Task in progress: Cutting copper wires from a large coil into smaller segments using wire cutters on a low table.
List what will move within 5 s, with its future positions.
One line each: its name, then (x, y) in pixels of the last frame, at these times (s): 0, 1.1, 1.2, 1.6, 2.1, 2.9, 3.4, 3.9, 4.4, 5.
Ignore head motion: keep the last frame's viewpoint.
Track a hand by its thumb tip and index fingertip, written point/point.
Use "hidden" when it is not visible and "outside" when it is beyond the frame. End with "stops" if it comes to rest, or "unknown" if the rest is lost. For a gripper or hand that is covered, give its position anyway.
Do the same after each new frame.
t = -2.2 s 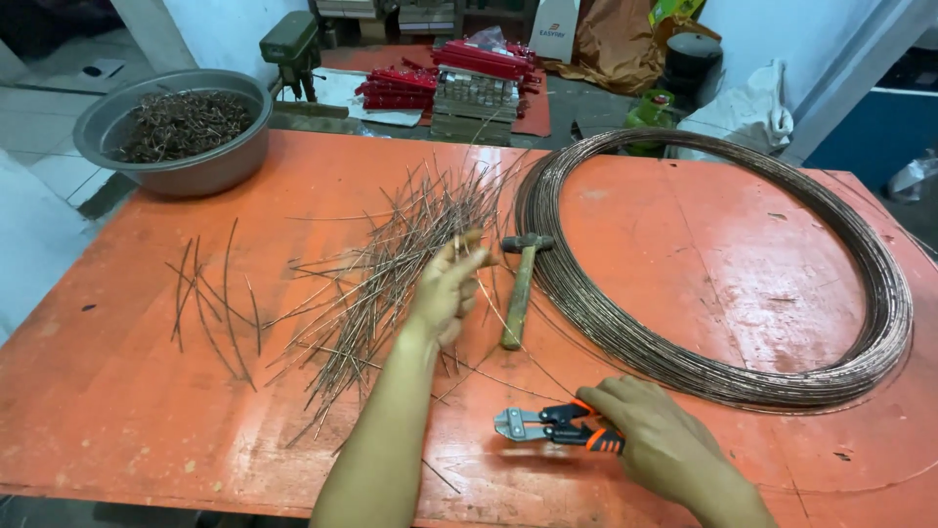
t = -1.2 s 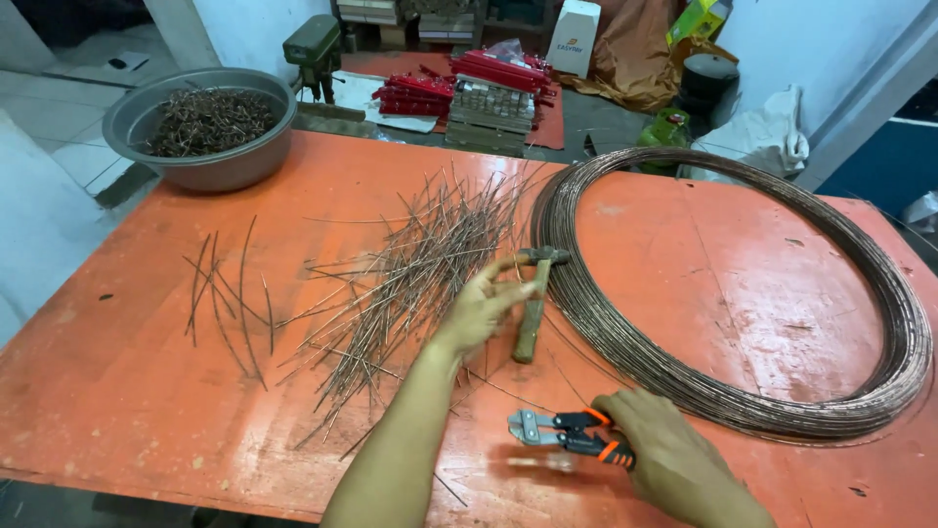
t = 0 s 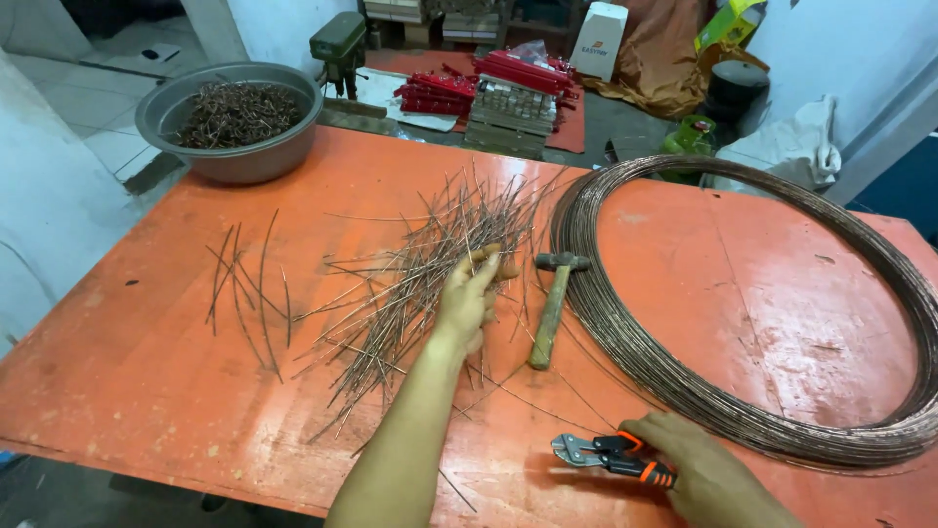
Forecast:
orange and black wire cutters: (614, 456) (586, 291) (574, 298) (567, 316) (523, 424) (563, 271) (528, 312) (484, 389) (586, 259) (542, 307)
long copper wire strand: (491, 279) (575, 388) (574, 382) (540, 371) (457, 286) (551, 368) (481, 300) (452, 273) (561, 327) (472, 267)
short copper wire piece: (471, 261) (594, 349) (594, 354) (521, 309) (439, 258) (454, 264) (463, 268) (409, 235) (418, 240) (428, 246)
left hand: (492, 260)/(497, 247) (569, 394)/(562, 390) (570, 397)/(566, 387) (521, 374)/(512, 371) (448, 253)/(464, 246) (565, 411)/(561, 415) (468, 301)/(467, 296) (439, 257)/(449, 249) (559, 344)/(560, 330) (449, 253)/(464, 240)
right hand: (681, 479)/(622, 434) (566, 344)/(564, 313) (555, 353)/(552, 331) (558, 361)/(552, 317) (552, 445)/(518, 358) (546, 302)/(533, 288) (527, 353)/(515, 325) (514, 421)/(492, 381) (552, 283)/(552, 287) (538, 356)/(528, 306)

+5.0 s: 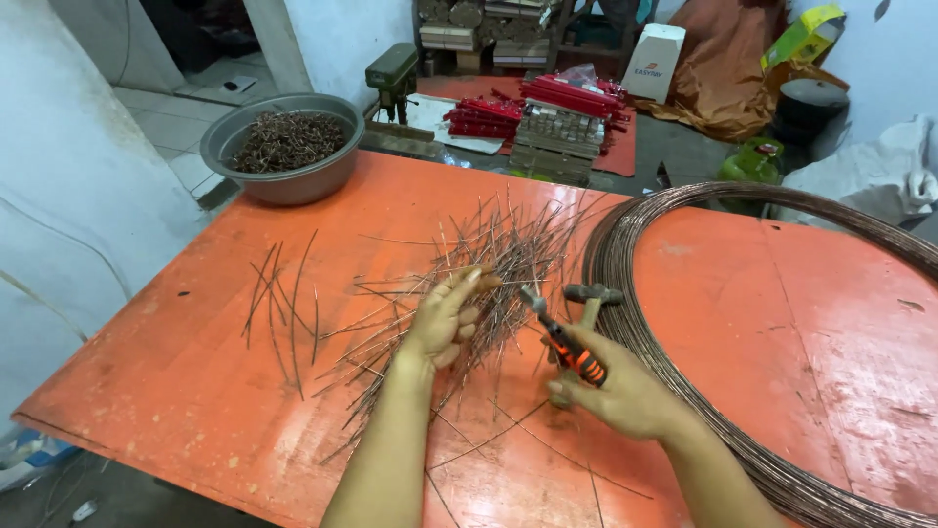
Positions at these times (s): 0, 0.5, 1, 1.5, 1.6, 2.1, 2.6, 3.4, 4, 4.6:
orange and black wire cutters: (564, 340) (521, 400) (564, 328) (513, 363) (509, 368) (537, 349) (516, 362) (545, 337) (519, 358) (534, 349)
long copper wire strand: (495, 293) (494, 289) (510, 284) (499, 272) (492, 272) (494, 284) (503, 287) (506, 301) (512, 299) (509, 313)
short copper wire piece: (451, 271) (491, 289) (508, 299) (497, 282) (489, 282) (468, 281) (487, 285) (489, 291) hidden hidden
left hand: (471, 279)/(488, 266) (490, 282)/(500, 267) (509, 288)/(518, 273) (496, 280)/(506, 256) (484, 276)/(498, 266) (482, 288)/(490, 279) (504, 297)/(503, 295) (504, 298)/(508, 297) (517, 298)/(528, 299) (513, 322)/(516, 322)
right hand: (558, 392)/(551, 338) (552, 444)/(531, 395) (541, 382)/(544, 364) (522, 412)/(516, 384) (522, 419)/(513, 396) (528, 400)/(530, 386) (515, 413)/(517, 378) (522, 381)/(528, 367) (523, 420)/(515, 371) (507, 393)/(518, 370)

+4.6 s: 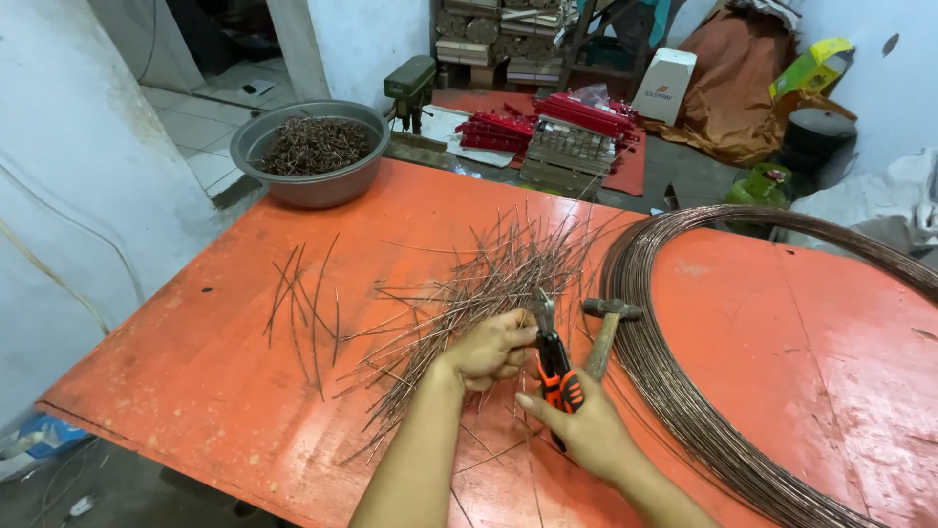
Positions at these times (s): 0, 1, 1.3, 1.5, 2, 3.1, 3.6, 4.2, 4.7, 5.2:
orange and black wire cutters: (554, 359) (538, 369) (513, 404) (529, 377) (513, 393) (517, 415) (576, 411) (562, 424) (565, 415) (616, 310)
long copper wire strand: (531, 323) (533, 302) (502, 279) (521, 300) (500, 276) (496, 280) (502, 301) (497, 302) (496, 301) (568, 309)
short copper wire piece: hidden hidden (482, 280) (507, 296) (493, 282) (490, 297) (497, 329) (496, 338) (495, 326) (567, 346)
left hand: (534, 332)/(537, 332) (528, 325)/(538, 315) (499, 288)/(504, 281) (520, 305)/(524, 306) (491, 277)/(507, 266) (490, 277)/(510, 268) (494, 277)/(514, 271) (492, 275)/(511, 267) (472, 273)/(488, 262) (543, 313)/(558, 310)
right hand: (526, 401)/(537, 379) (529, 419)/(532, 402) (521, 449)/(520, 440) (513, 418)/(522, 405) (517, 446)/(519, 433) (532, 461)/(533, 445) (611, 430)/(591, 403) (593, 448)/(571, 427) (606, 441)/(583, 416) (633, 357)/(627, 318)

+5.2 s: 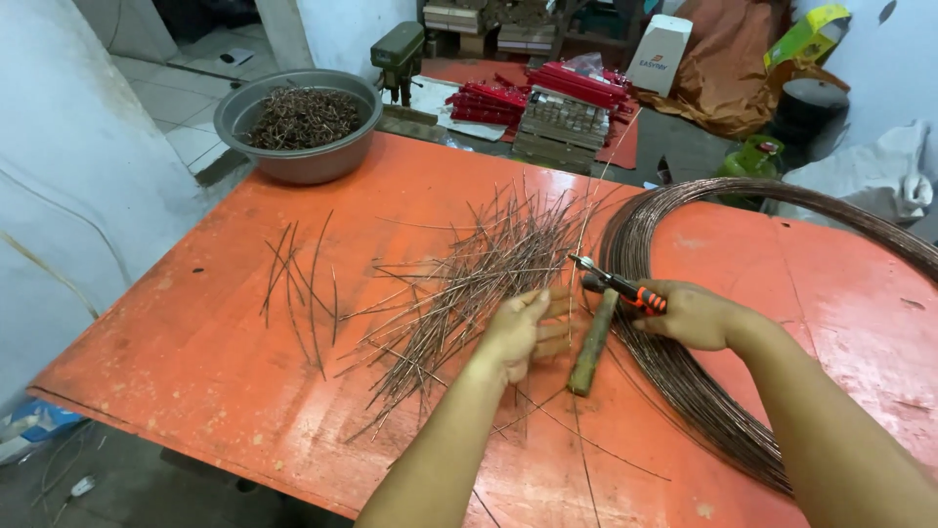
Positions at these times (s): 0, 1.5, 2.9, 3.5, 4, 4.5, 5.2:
orange and black wire cutters: (620, 286) (573, 367) (554, 387) (585, 309) (577, 322) (575, 324) (553, 397)
long copper wire strand: (572, 286) (497, 262) (505, 265) (533, 332) (518, 336) (515, 337) (483, 281)
short copper wire piece: (570, 323) (495, 290) (501, 294) (533, 362) (513, 383) (510, 384) (480, 311)
left hand: (546, 290)/(561, 287) (488, 228)/(507, 224) (498, 227)/(521, 227) (523, 333)/(542, 327) (514, 341)/(537, 341) (510, 339)/(533, 340) (480, 242)/(499, 242)
right hand: (637, 333)/(630, 294) (606, 397)/(577, 370) (594, 414)/(570, 387) (609, 352)/(596, 314) (601, 361)/(589, 333) (588, 370)/(587, 356) (591, 428)/(564, 396)

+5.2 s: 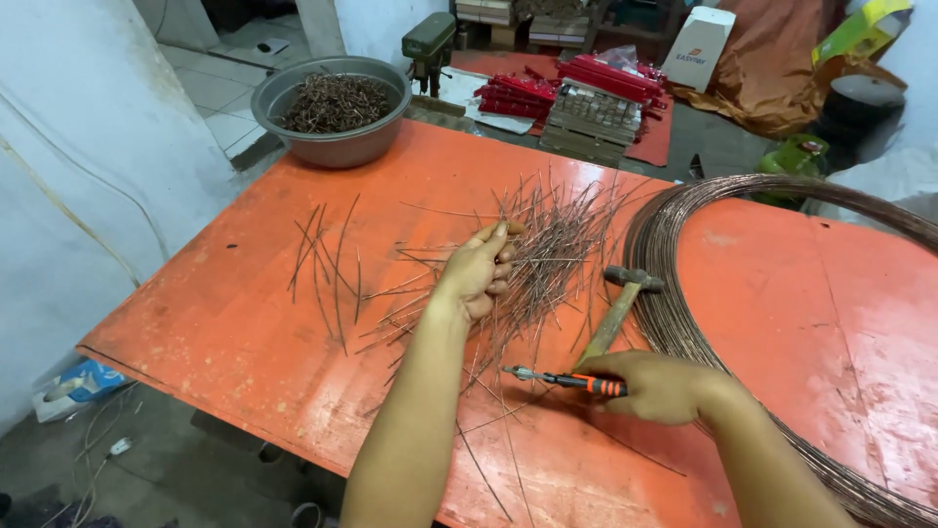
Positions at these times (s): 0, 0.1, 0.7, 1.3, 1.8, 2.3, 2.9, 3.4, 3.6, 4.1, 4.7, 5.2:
orange and black wire cutters: (567, 381) (569, 386) (564, 379) (565, 363) (602, 313) (594, 322) (598, 325) (575, 363) (564, 375) (551, 389) (549, 392) (551, 381)
long copper wire strand: (501, 264) (500, 262) (508, 260) (510, 272) (538, 323) (528, 326) (526, 327) (480, 273) (485, 266) (497, 268) (503, 267) (511, 265)
short copper wire piece: (497, 293) (496, 294) (502, 288) (478, 284) (519, 387) (516, 385) (518, 382) (476, 310) (480, 303) (489, 301) (494, 300) (475, 294)
left hand: (499, 225)/(518, 225) (502, 223)/(521, 224) (512, 218)/(531, 219) (478, 212)/(495, 209) (527, 325)/(547, 322) (528, 331)/(550, 331) (531, 330)/(549, 318) (480, 244)/(497, 231) (495, 228)/(512, 218) (506, 226)/(524, 217) (512, 226)/(531, 219) (470, 218)/(483, 210)
right hand: (605, 413)/(579, 381) (611, 415)/(583, 386) (597, 407)/(579, 382) (600, 399)/(576, 361) (610, 358)/(603, 313) (611, 360)/(602, 335) (597, 374)/(606, 371) (608, 402)/(584, 363) (596, 411)/(575, 373) (589, 421)/(561, 385) (580, 421)/(559, 396) (592, 418)/(564, 384)

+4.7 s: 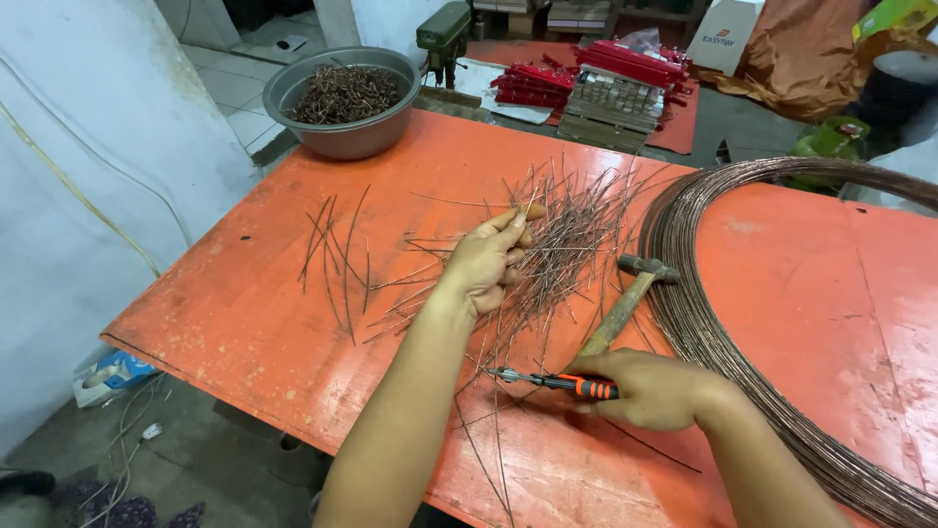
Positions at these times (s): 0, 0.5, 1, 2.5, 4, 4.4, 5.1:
orange and black wire cutters: (557, 383) (559, 372) (601, 302) (589, 329) (561, 382) (591, 337) (602, 324)
long copper wire strand: (510, 257) (519, 255) (541, 298) (509, 316) (492, 257) (521, 307) (552, 345)
short copper wire piece: (501, 290) (483, 285) (506, 380) (497, 368) (489, 286) (509, 373) (552, 408)
left hand: (519, 215)/(539, 208) (477, 208)/(491, 200) (527, 322)/(546, 314) (504, 311)/(524, 304) (492, 220)/(508, 211) (518, 316)/(537, 301) (550, 355)/(572, 349)
right hand: (587, 412)/(568, 387) (600, 409)/(572, 375) (610, 346)/(603, 308) (599, 369)/(589, 345) (605, 412)/(576, 373) (619, 376)/(596, 338) (623, 358)/(604, 327)

